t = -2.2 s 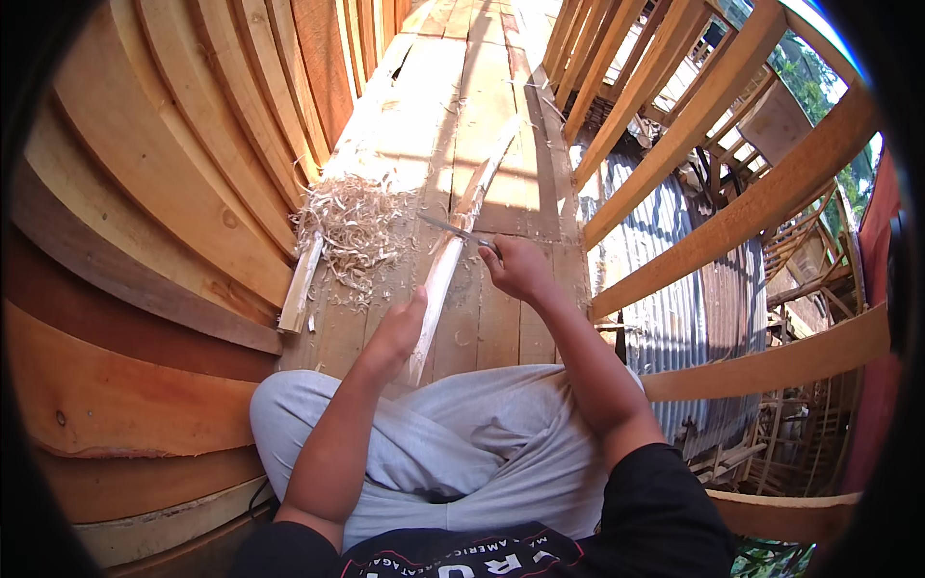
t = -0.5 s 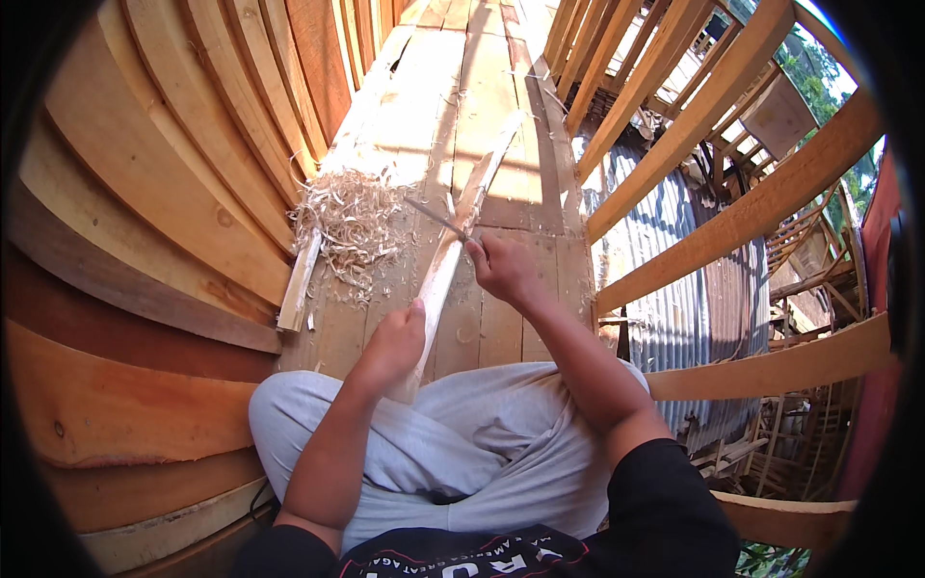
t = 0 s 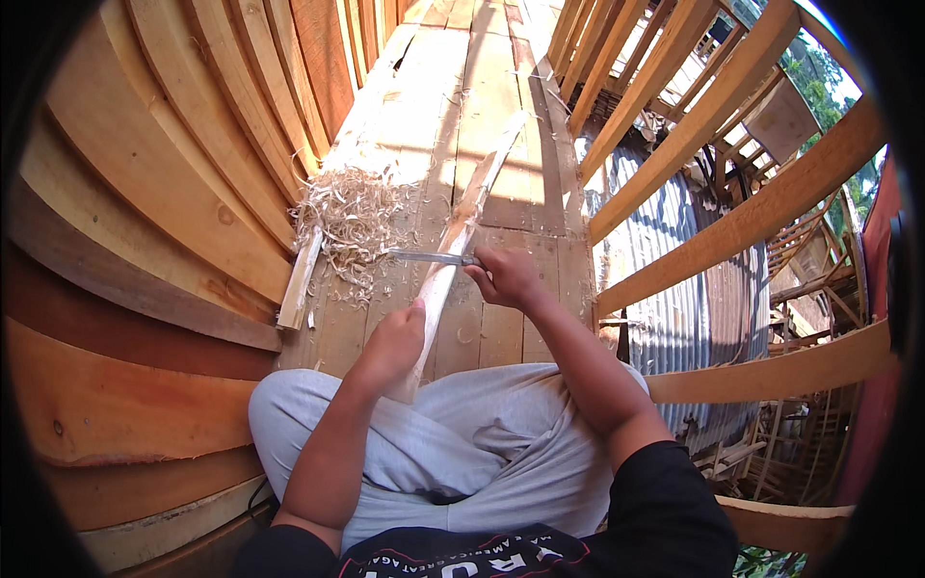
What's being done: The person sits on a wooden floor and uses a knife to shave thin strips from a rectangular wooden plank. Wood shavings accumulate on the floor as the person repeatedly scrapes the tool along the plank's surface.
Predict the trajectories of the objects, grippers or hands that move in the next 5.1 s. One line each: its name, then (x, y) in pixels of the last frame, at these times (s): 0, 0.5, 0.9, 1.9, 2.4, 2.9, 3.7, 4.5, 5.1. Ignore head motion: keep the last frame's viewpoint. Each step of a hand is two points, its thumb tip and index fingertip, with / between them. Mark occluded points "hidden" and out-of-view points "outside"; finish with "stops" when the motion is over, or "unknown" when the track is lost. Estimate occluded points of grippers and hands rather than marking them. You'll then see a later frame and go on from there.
knife with dark handle: (451, 260) (466, 219) (471, 220) (478, 208) (502, 210) (423, 78) (468, 256) (439, 282) (449, 256)
left hand: (415, 300)/(420, 322) (418, 304)/(421, 331) (416, 304)/(420, 329) (426, 313)/(424, 334) (417, 308)/(418, 329) (421, 305)/(422, 326) (419, 284)/(439, 312) (430, 292)/(445, 310) (434, 290)/(446, 303)
right hand: (473, 247)/(489, 257) (481, 237)/(489, 250) (485, 232)/(500, 237) (481, 223)/(495, 248) (510, 205)/(517, 240) (430, 114)/(446, 139) (483, 274)/(484, 267) (464, 266)/(473, 293) (478, 245)/(486, 270)

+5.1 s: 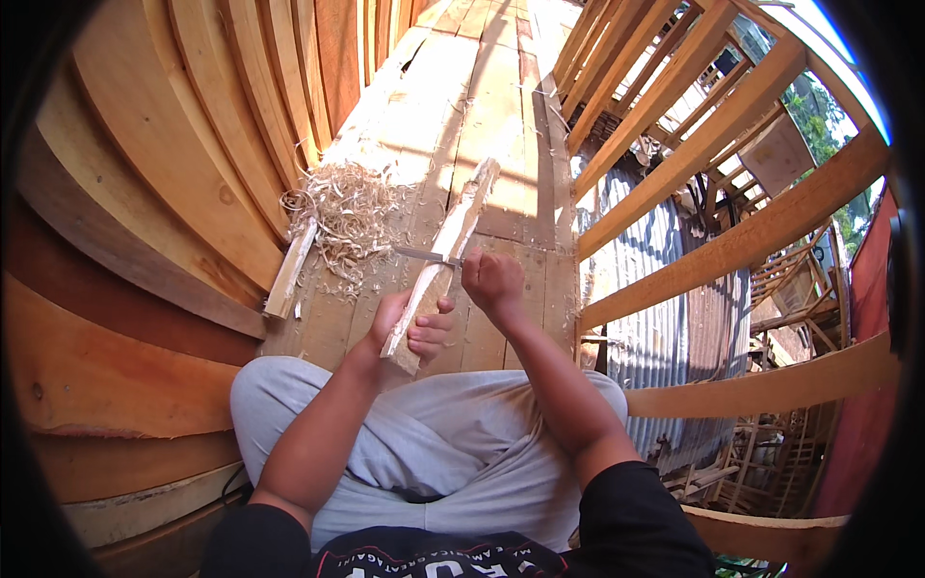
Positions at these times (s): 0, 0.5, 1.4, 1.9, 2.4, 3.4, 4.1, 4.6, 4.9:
knife with dark handle: (444, 260) (437, 258) (480, 210) (442, 254) (448, 255) (370, 118) (444, 266) (438, 267) (438, 273)
right hand: (473, 251)/(478, 277) (467, 252)/(472, 277) (493, 228)/(495, 264) (458, 262)/(464, 278) (458, 252)/(475, 289) (381, 147)/(401, 144) (461, 282)/(466, 291) (462, 262)/(469, 292) (464, 264)/(472, 290)

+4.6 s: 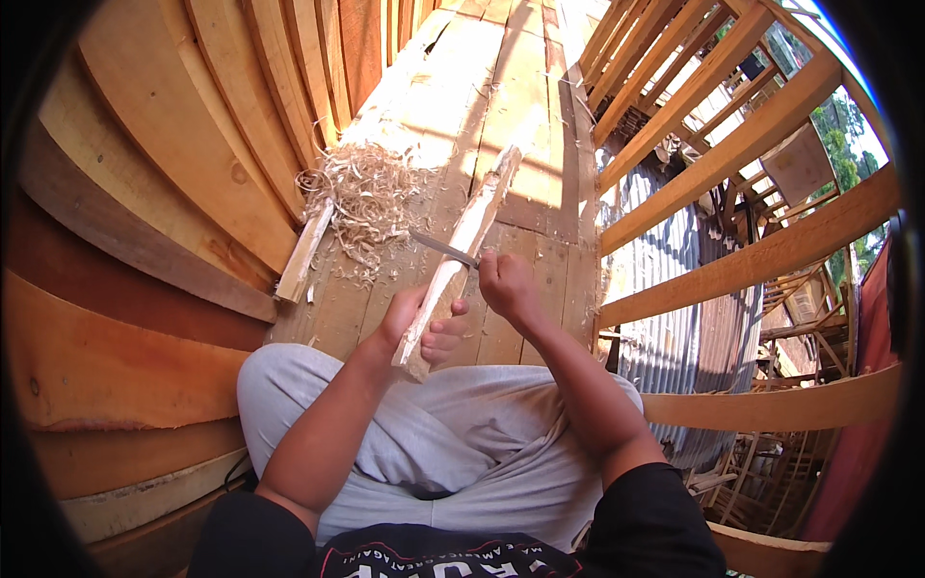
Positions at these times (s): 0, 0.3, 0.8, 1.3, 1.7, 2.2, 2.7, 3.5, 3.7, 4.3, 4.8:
long pale whittled wooden plank: (470, 230) (469, 229) (465, 227) (472, 221) (475, 221) (471, 225) (469, 226) (475, 231) (489, 238) stops
knife with dark handle: (458, 256) (458, 262) (451, 261) (460, 249) (457, 252) (446, 264) (459, 243) (476, 236) (494, 233) (519, 205) (542, 198)
right hand: (484, 252)/(488, 283) (485, 254)/(491, 281) (486, 257)/(490, 284) (489, 246)/(493, 269) (487, 250)/(488, 273) (480, 255)/(485, 279) (488, 250)/(494, 272) (504, 234)/(508, 262) (512, 234)/(520, 268) (527, 235)/(532, 206) (547, 232)/(548, 229)

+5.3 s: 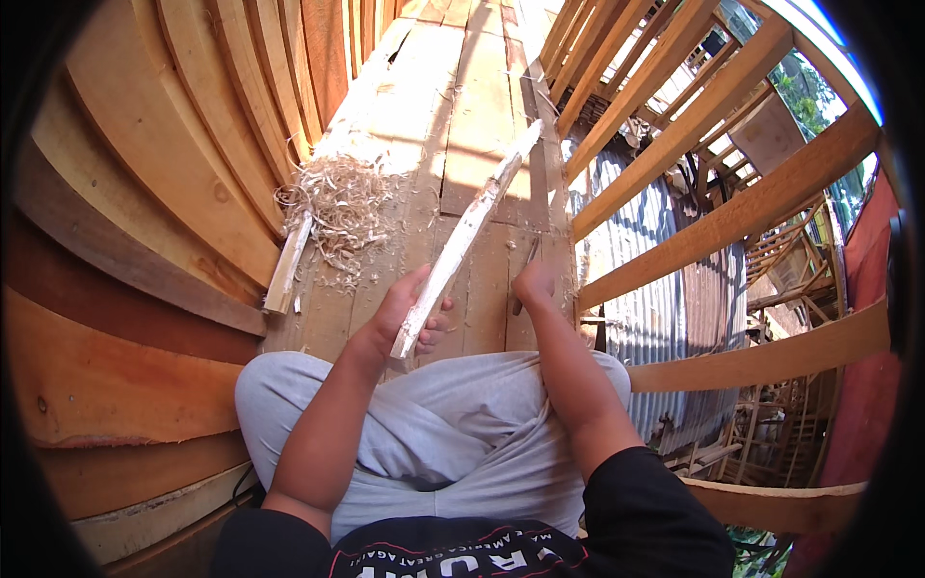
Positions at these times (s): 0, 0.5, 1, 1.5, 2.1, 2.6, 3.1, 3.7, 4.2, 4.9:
knife with dark handle: (528, 264) (493, 273) (487, 283) (501, 255) (506, 309) (513, 266) (506, 256) (496, 243) (521, 238) hidden
right hand: (525, 278)/(529, 275) (478, 287)/(480, 286) (495, 297)/(490, 284) (511, 282)/(506, 266) (532, 298)/(519, 289) (531, 271)/(525, 262) (541, 262)/(546, 259) (506, 263)/(511, 250) (519, 259)/(524, 239) (451, 291)/(449, 265)

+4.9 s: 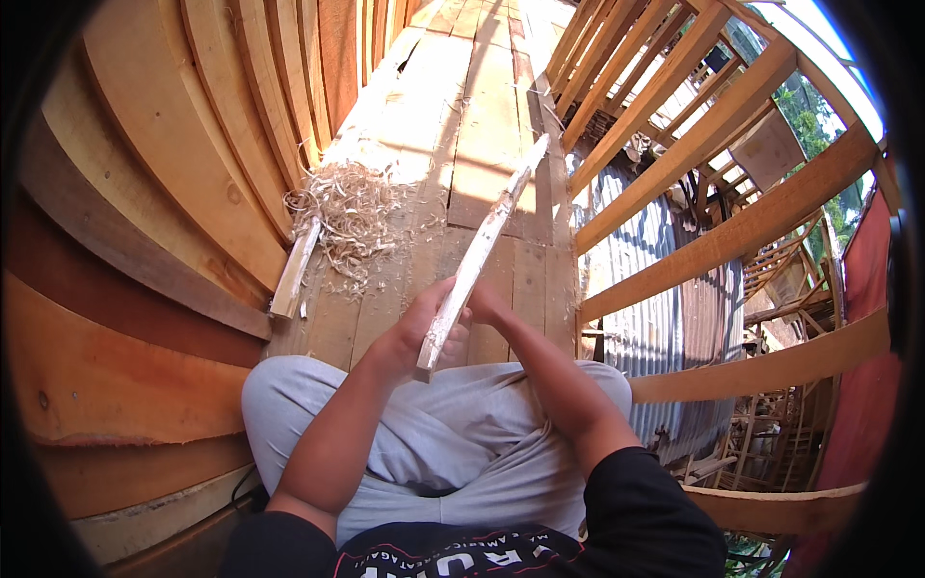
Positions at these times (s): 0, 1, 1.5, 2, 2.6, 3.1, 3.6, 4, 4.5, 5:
long pale whittled wooden plank: (483, 243) (476, 244) (474, 243) (478, 246) (464, 246) (474, 247) stops
knife with dark handle: hidden (424, 272) (388, 285) (407, 276) (415, 269) (409, 243) (415, 230) (427, 221) (439, 227) (434, 283)
right hand: (452, 301)/(451, 275) (418, 280)/(428, 257) (414, 297)/(431, 283) (395, 290)/(404, 271) (407, 286)/(418, 269) (413, 264)/(416, 245) (419, 250)/(422, 232) (426, 243)/(430, 223) (453, 246)/(449, 225) (454, 274)/(444, 261)

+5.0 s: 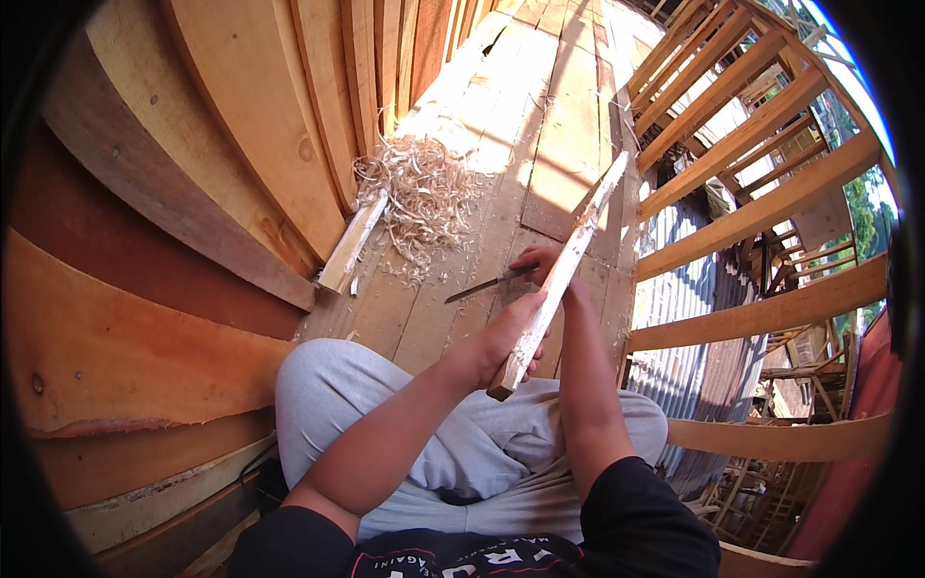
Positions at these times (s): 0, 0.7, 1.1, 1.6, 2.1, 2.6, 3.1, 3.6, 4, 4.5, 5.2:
long pale whittled wooden plank: (565, 264) (562, 265) (561, 265) (565, 264) (566, 266) (564, 265) (563, 265) (566, 254) (557, 252) (565, 240) (564, 248)
knife with dark handle: (494, 282) (509, 244) (494, 253) (469, 274) (481, 262) (484, 271) (504, 261) (546, 308) (629, 271) (541, 267) (524, 274)
left hand: (538, 290)/(541, 332) (540, 289)/(543, 331) (539, 290)/(542, 332) (539, 289)/(541, 332) (539, 288)/(540, 330) (542, 290)/(543, 331) (543, 287)/(543, 330) (536, 275)/(539, 317) (514, 276)/(522, 315) (510, 287)/(520, 312) (503, 299)/(514, 326)
right hand: (517, 277)/(509, 262) (527, 259)/(525, 242) (514, 265)/(512, 249) (497, 276)/(487, 260) (498, 270)/(495, 255) (503, 280)/(502, 264) (525, 271)/(527, 257) (560, 315)/(563, 309) (632, 292)/(632, 296) (559, 277)/(550, 307) (550, 279)/(544, 296)

